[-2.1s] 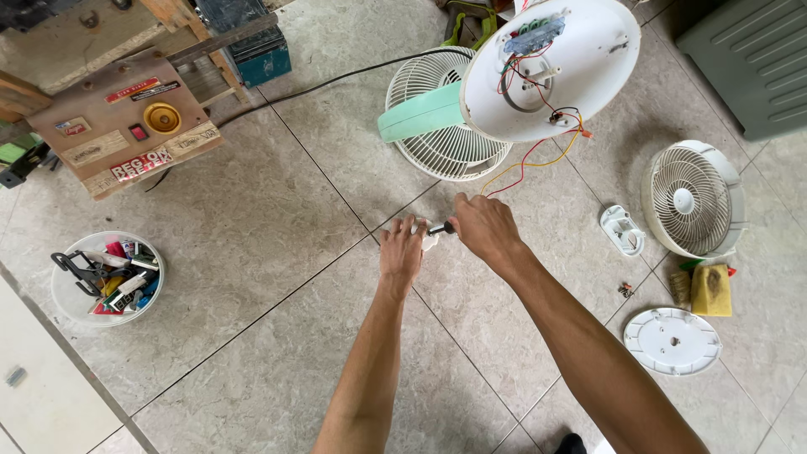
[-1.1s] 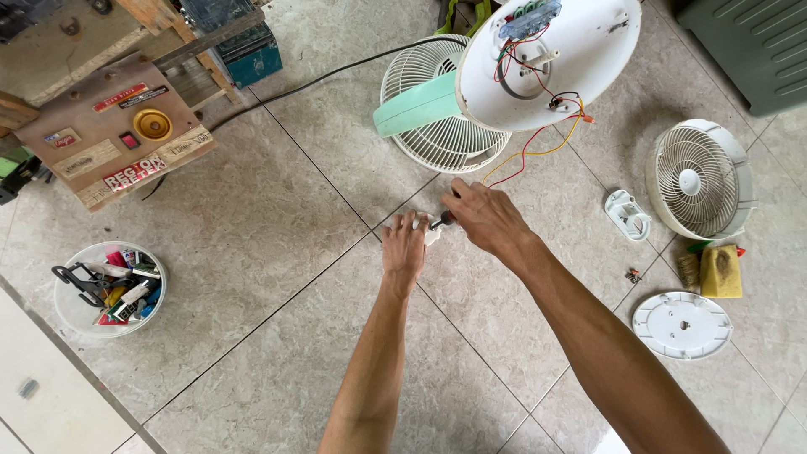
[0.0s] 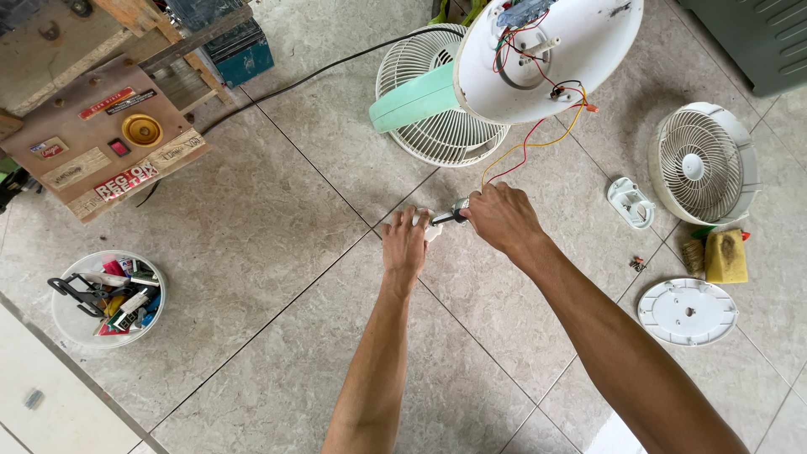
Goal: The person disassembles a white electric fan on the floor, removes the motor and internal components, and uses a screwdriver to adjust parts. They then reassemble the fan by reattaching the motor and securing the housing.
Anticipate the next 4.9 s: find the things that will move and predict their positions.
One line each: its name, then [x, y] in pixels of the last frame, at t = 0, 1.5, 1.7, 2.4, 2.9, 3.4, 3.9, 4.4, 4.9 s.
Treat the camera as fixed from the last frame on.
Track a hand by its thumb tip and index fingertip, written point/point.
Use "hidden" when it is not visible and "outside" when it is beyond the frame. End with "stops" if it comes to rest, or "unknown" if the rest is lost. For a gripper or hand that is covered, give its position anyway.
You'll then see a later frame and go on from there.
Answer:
black-handled screwdriver: [458, 216] [479, 235] [480, 236] [480, 236] [480, 234] [482, 236] [485, 235] [487, 236] [471, 220]
left hand: [423, 242]/[425, 212] [434, 224]/[427, 216] [433, 224]/[428, 215] [432, 226]/[424, 218] [430, 228]/[425, 217] [432, 228]/[426, 217] [433, 227]/[428, 216] stops
right hand: [467, 218]/[486, 215] [484, 248]/[494, 243] [487, 244]/[494, 239] [485, 244]/[498, 241] [488, 244]/[496, 240] [497, 236]/[496, 226] [491, 250]/[500, 238] [488, 251]/[499, 242] [457, 232]/[465, 242]

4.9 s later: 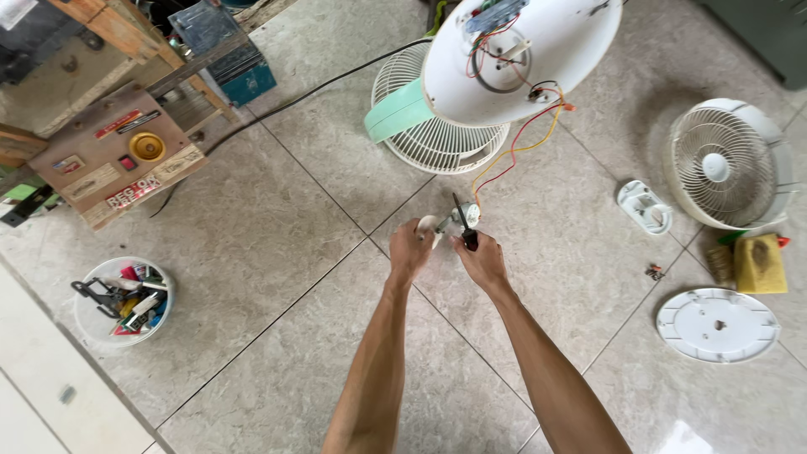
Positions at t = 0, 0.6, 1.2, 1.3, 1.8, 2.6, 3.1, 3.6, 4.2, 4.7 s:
black-handled screwdriver: [467, 227] [453, 224] [453, 228] [453, 232] [435, 221] [445, 214] [461, 227] [473, 234] [472, 226] [470, 226]
left hand: [430, 229]/[427, 226] [426, 233]/[423, 230] [417, 229]/[415, 219] [418, 226]/[414, 220] [419, 225]/[408, 218] [415, 225]/[405, 215] [424, 226]/[422, 218] [429, 225]/[426, 214] [436, 223]/[430, 212] [450, 232]/[437, 213]
right hand: [453, 240]/[462, 250] [445, 240]/[452, 239] [445, 240]/[454, 237] [444, 243]/[453, 240] [426, 234]/[432, 211] [434, 229]/[435, 216] [449, 236]/[446, 220] [461, 233]/[460, 225] stops

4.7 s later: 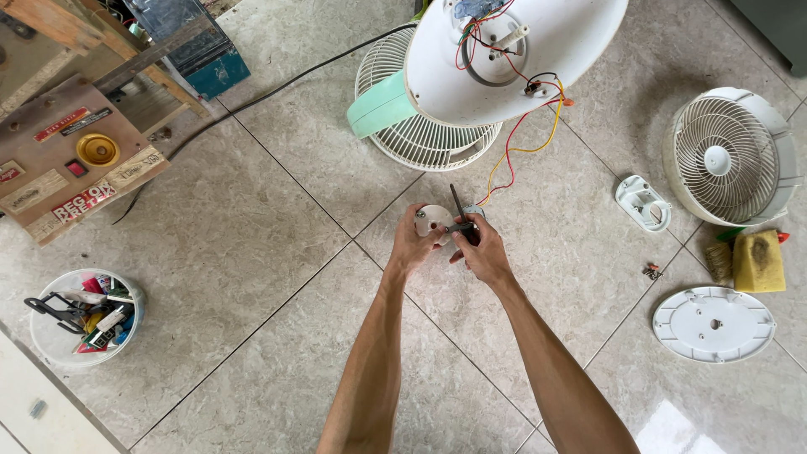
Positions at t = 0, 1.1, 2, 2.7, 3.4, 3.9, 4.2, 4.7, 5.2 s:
black-handled screwdriver: [465, 223] [486, 224] [479, 221] [477, 220] [475, 219] [469, 210] [469, 210] [467, 208] [467, 220]
round white plastic disc: [434, 223] [432, 217] [428, 215] [420, 216] [438, 230] [425, 213] [417, 209] [426, 199] [388, 181]
small metal motor with link arm and wires: [473, 216] [476, 220] [468, 221] [467, 220] [465, 220] [457, 215] [457, 219] [448, 219] [447, 232]
left hand: [444, 228]/[432, 207] [441, 219]/[428, 200] [435, 219]/[422, 198] [418, 226]/[413, 202] [426, 232]/[434, 222] [416, 225]/[423, 206] [407, 220]/[423, 207] [411, 206]/[425, 196] [381, 195]/[385, 181]
right hand: [453, 233]/[457, 222] [466, 235]/[485, 217] [461, 239]/[479, 215] [460, 235]/[477, 211] [458, 236]/[474, 212] [454, 234]/[467, 210] [450, 234]/[464, 221] [449, 225]/[469, 229] [448, 215]/[470, 228]

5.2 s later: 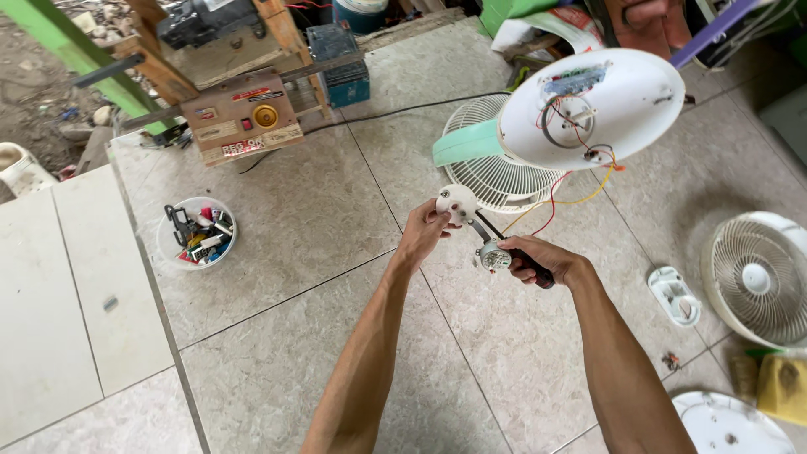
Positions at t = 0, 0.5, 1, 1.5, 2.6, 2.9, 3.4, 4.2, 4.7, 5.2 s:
black-handled screwdriver: [514, 251] [518, 251] [532, 261] [537, 263] [541, 238] [533, 240] [522, 247] [520, 252] [494, 265] [475, 266]
round white plastic disc: [456, 204] [464, 215] [471, 221] [476, 223] [489, 255] [485, 255] [476, 261] [454, 253] [449, 253] [445, 257]
small metal motor with link arm and wires: [494, 256] [504, 261] [519, 271] [525, 272] [532, 244] [528, 247] [520, 251] stops
left hand: [448, 213]/[454, 204] [459, 224]/[462, 214] [476, 229]/[470, 221] [483, 235]/[476, 222] [478, 271]/[489, 233] [466, 265]/[485, 236] [461, 275]/[468, 238] [456, 256]/[449, 249] [443, 273]/[427, 250] [440, 272]/[432, 262]
right hand: [500, 242]/[515, 259] [504, 242]/[522, 259] [515, 248]/[523, 274] [519, 249]/[533, 271] [517, 254]/[523, 236] [512, 255]/[517, 240] [505, 261]/[517, 239] [505, 265]/[519, 244] [485, 272]/[494, 271] [471, 273]/[479, 266]

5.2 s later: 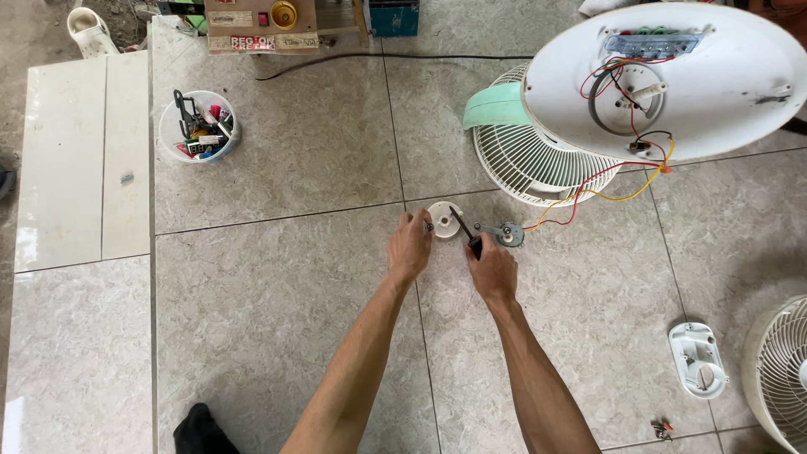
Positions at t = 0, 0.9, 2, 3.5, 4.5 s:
black-handled screwdriver: [472, 240] [459, 238] [493, 219] [692, 296] [746, 404]
round white plastic disc: [443, 219] [441, 222] [458, 212] [617, 278] [694, 322]
left hand: [432, 234]/[428, 221] [428, 234]/[424, 225] [444, 227]/[446, 217] [604, 264]/[630, 247] [690, 304]/[694, 281]
right hand: [465, 245]/[476, 241] [457, 249]/[465, 237] [471, 222]/[474, 220] [681, 297]/[676, 278] [729, 389]/[731, 379]

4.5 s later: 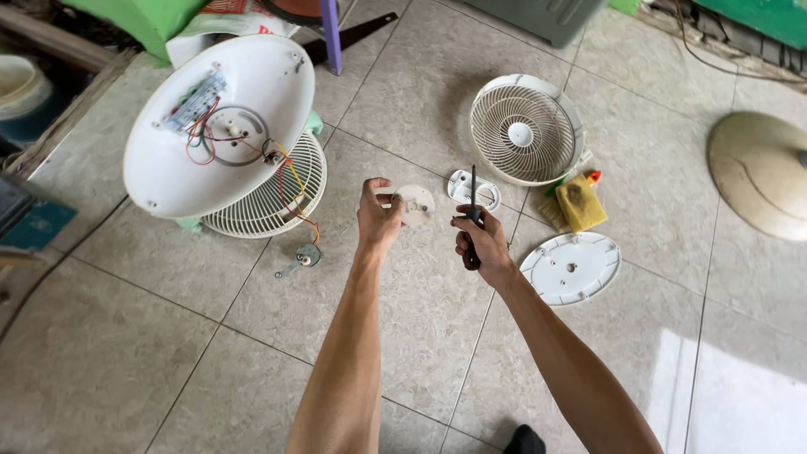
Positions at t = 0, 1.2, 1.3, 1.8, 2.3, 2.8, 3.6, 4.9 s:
black-handled screwdriver: [473, 217] [468, 191] [470, 194] [491, 217] [511, 247] [514, 253] [512, 252] [506, 240]
round white plastic disc: [412, 204] [430, 214] [432, 217] [466, 214] [480, 204] [489, 202] [480, 203] [472, 200]
left hand: [398, 199]/[388, 184] [420, 214]/[417, 205] [422, 217]/[419, 209] [467, 205]/[471, 203] [483, 210]/[492, 199] [495, 199]/[508, 190] [490, 203]/[502, 195] [478, 206]/[479, 203]
right hand: [458, 221]/[458, 212] [462, 199]/[471, 192] [462, 201]/[471, 194] [478, 213]/[477, 225] [513, 240]/[496, 241] [517, 244]/[498, 247] [519, 241]/[495, 248] [497, 250]/[503, 248]

